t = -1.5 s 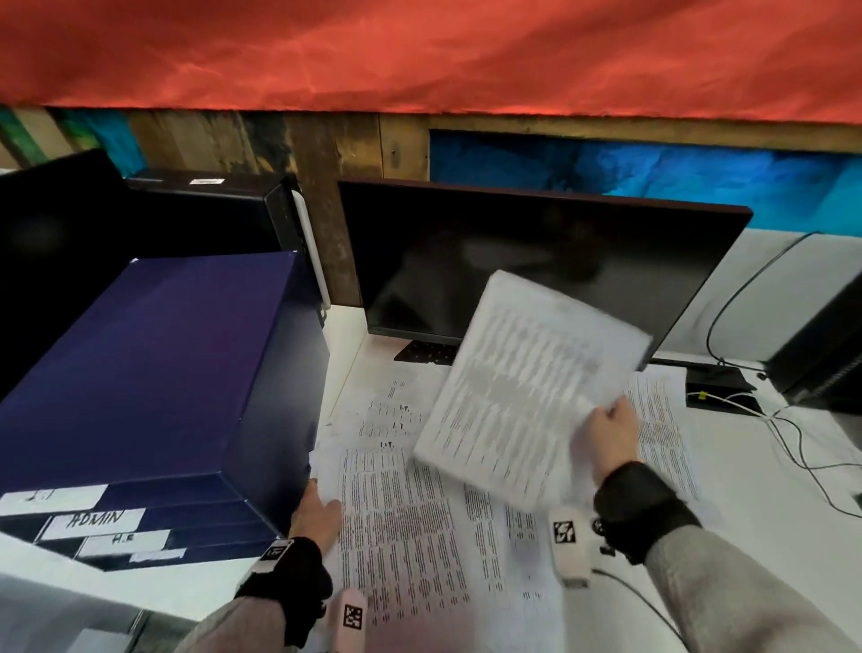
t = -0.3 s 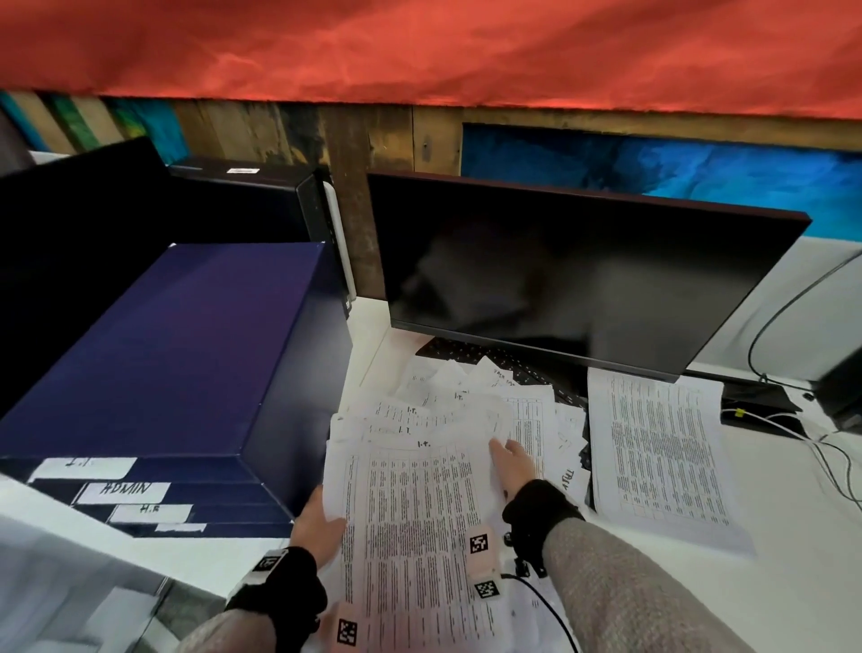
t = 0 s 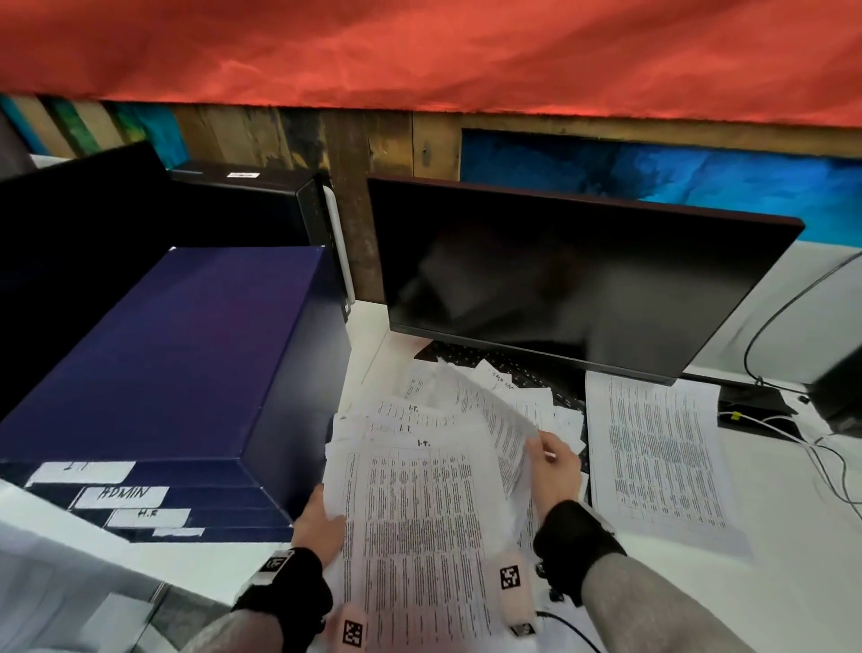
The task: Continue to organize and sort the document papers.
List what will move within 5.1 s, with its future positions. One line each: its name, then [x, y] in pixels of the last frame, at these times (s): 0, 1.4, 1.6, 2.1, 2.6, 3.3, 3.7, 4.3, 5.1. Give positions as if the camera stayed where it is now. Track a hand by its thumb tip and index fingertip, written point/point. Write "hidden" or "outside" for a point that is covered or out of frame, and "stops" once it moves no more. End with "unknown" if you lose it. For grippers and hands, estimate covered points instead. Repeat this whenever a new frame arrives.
stack of papers marked I.T.: [415, 532] [423, 523] [423, 524] [424, 523] [427, 523] [428, 521] [430, 520] [433, 520] [430, 513]
creased printed sheet: hidden hidden hidden hidden hidden hidden [539, 442] [591, 353] hidden
left hand: [336, 520]/[334, 490] [349, 505]/[350, 476] [349, 503]/[350, 476] [349, 504]/[348, 476] [351, 507]/[350, 481] [351, 501]/[352, 476] [354, 498]/[355, 475] [353, 499]/[358, 472] [378, 504]/[375, 472]
right hand: [530, 437]/[522, 441] [579, 445]/[579, 442] [565, 467]/[569, 460] [574, 458]/[575, 450] [561, 462]/[561, 468] [534, 488]/[529, 479] [547, 459]/[543, 465] [684, 317]/[680, 322] [505, 504]/[509, 475]

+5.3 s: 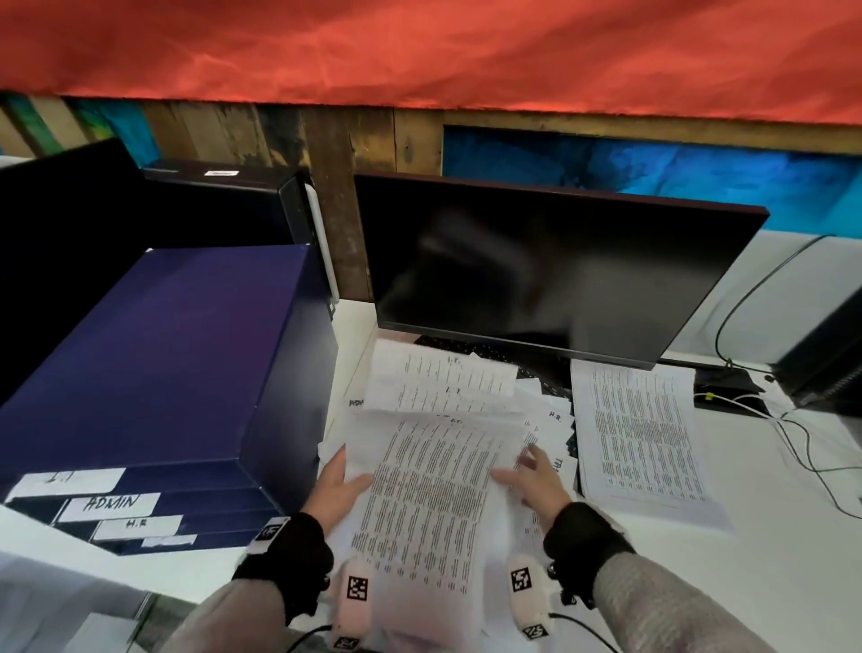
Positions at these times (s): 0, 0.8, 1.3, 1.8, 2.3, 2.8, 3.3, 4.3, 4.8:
stack of papers marked I.T.: [431, 485] [447, 396] [438, 408] [439, 407] [586, 461] [803, 447] [793, 447] [772, 461] [772, 461]
stack of papers marked ADMIN: hidden [428, 497] [428, 497] [428, 497] [428, 497] [428, 497] [428, 497] [451, 509] [470, 507]
left hand: [370, 478]/[370, 449] [396, 398]/[369, 365] [383, 402]/[370, 383] [385, 437]/[375, 415] [486, 466]/[482, 457] [437, 487]/[442, 479] [380, 504]/[378, 490] [369, 490]/[350, 469] [404, 495]/[384, 484]
right hand: [491, 471]/[524, 442] [495, 387]/[513, 365] [489, 406]/[487, 376] [490, 432]/[496, 419] [640, 545]/[634, 520] outside [709, 465]/[753, 440] [516, 527]/[519, 508] [523, 514]/[548, 524]

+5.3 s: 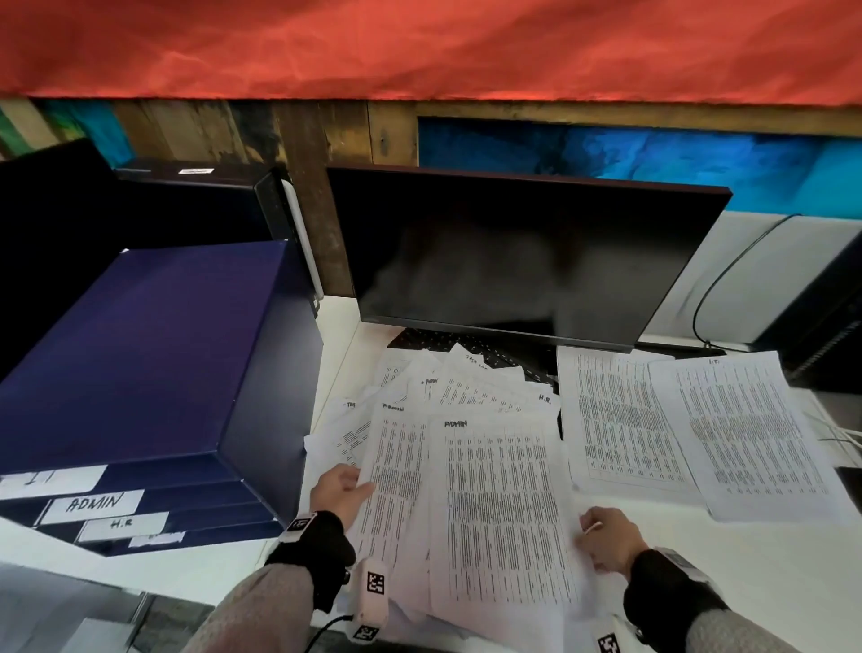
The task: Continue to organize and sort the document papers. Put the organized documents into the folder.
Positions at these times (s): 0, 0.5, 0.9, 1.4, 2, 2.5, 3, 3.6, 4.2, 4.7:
stack of papers marked ADMIN: [496, 514] [466, 554] [496, 515] [447, 514] [479, 512] [505, 526] [506, 515] [492, 524] [481, 526] [477, 527]
printed ADMIN sheet: hidden hidden hidden hidden hidden hidden hidden [465, 394] [395, 446] [390, 446]
left hand: [373, 485]/[364, 480] [366, 489]/[373, 469] [371, 478]/[358, 457] [386, 501]/[379, 474] [421, 485]/[422, 456] [404, 470]/[393, 457] [378, 523]/[391, 505] [411, 452]/[408, 473] [362, 445]/[364, 426] [364, 469]/[375, 447]
right hand: [583, 544]/[582, 536] [566, 601]/[558, 588] [550, 552]/[570, 541] [517, 521]/[496, 504] [526, 514]/[524, 481] [552, 534]/[559, 524] [567, 514]/[565, 503] [544, 525]/[537, 508] [534, 525]/[532, 504] [531, 524]/[532, 503]

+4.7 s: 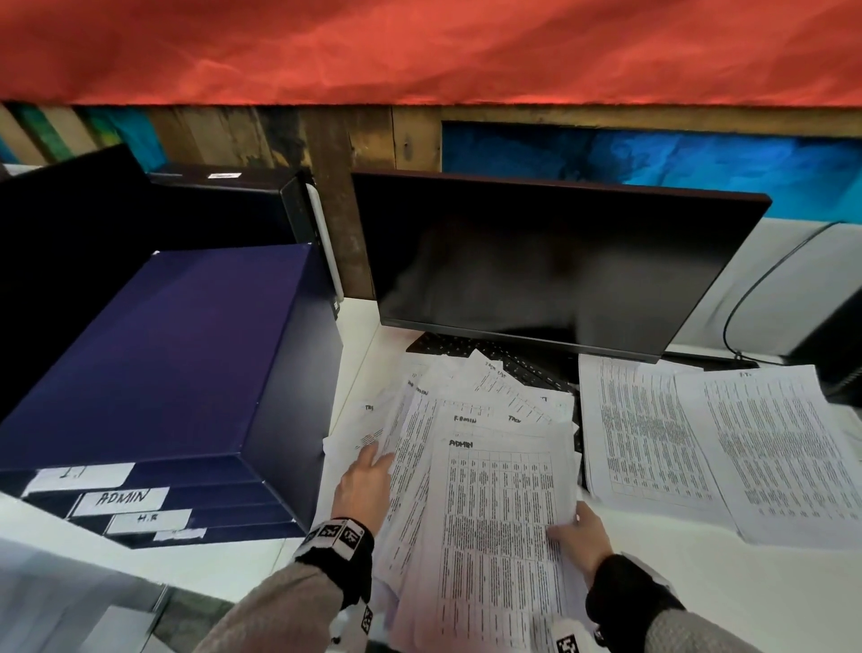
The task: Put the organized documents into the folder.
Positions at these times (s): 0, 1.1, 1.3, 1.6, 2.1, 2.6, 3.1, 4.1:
stack of papers marked ADMIN: [496, 539] [495, 532] [497, 532] [494, 552] [480, 517] [479, 515] [484, 519] [474, 419]
printed ADMIN sheet: [408, 451] [413, 401] [414, 377] [424, 386] [477, 504] [479, 501] [485, 505] hidden
printed ADMIN sheet: hidden hidden hidden hidden [402, 436] [408, 432] [409, 370] hidden
left hand: [382, 474]/[393, 451] [341, 400]/[355, 389] [322, 397]/[333, 389] [338, 426]/[345, 418] [379, 466]/[371, 467] [380, 460]/[377, 463] [333, 388]/[339, 393] [424, 414]/[403, 390]
right hand: [549, 536]/[551, 514] [555, 531]/[552, 511] [558, 530]/[551, 513] [553, 507]/[547, 507] [555, 538]/[546, 507] [552, 539]/[546, 511] [557, 538]/[544, 505] [516, 418]/[536, 399]

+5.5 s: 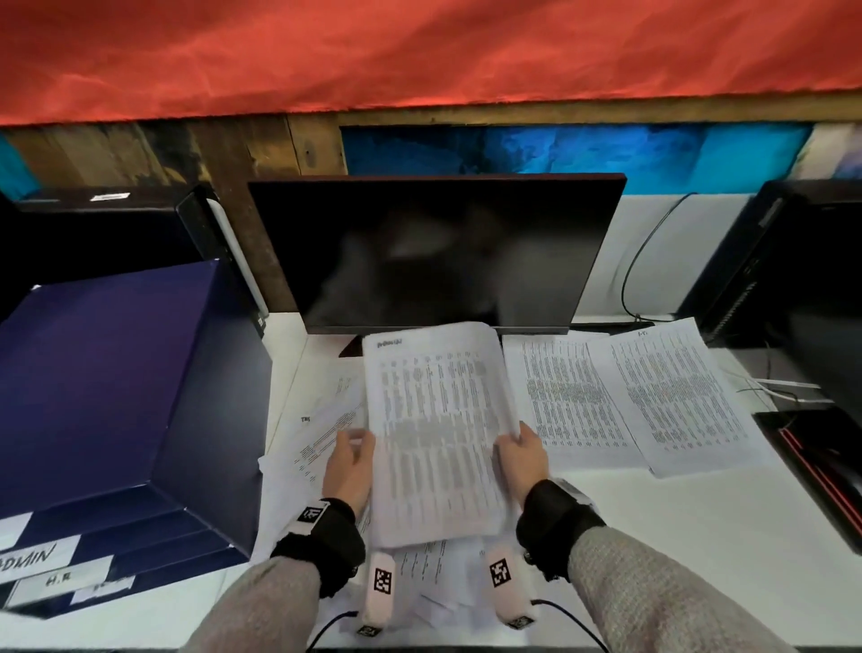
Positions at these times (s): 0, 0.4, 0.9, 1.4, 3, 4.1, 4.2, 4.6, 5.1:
stack of papers marked I.T.: [669, 396] [669, 396] [669, 396] [669, 396] [669, 396] [691, 406] stops
stack of papers marked ADMIN: [436, 434] [580, 493] [587, 497] [580, 498] [568, 429] [560, 413] [562, 414] [564, 411] [566, 420]
left hand: [370, 433]/[366, 435] [370, 512]/[331, 482] [371, 519]/[316, 489] [523, 461]/[502, 451] [504, 447]/[504, 441] [508, 454]/[508, 437] [511, 456]/[509, 440] [507, 455]/[504, 438] [523, 456]/[498, 438]
right hand: [499, 439]/[501, 423] [634, 512]/[637, 519] [567, 482]/[584, 450] [637, 508]/[684, 502] [637, 456]/[639, 452] [653, 453]/[669, 447] [650, 451]/[667, 446] [645, 476]/[661, 454] [648, 464]/[649, 458]

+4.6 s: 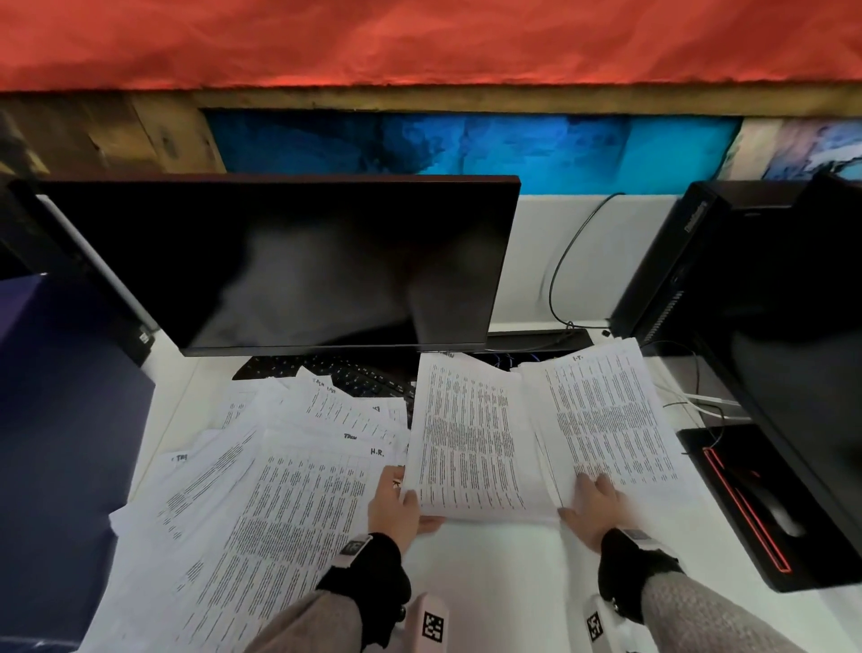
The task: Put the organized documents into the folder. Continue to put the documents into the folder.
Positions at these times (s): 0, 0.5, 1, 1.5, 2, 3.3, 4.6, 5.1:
stack of papers marked H.R.: [283, 536] [283, 536] [304, 548] [300, 555] [281, 609] [274, 618] [322, 605] [322, 588]
left hand: [407, 495]/[407, 474] [421, 498]/[400, 474] [235, 529]/[214, 512] [242, 535]/[230, 529] [221, 529]/[220, 508] [226, 536]/[212, 511] [217, 543]/[225, 548] [213, 499]/[198, 485]
right hand: [560, 509]/[579, 481] [563, 495]/[566, 486] [399, 533]/[389, 525] [363, 540]/[390, 516] [358, 617]/[355, 611] [335, 584]/[342, 585] [388, 572]/[390, 567] [384, 561]/[380, 542]

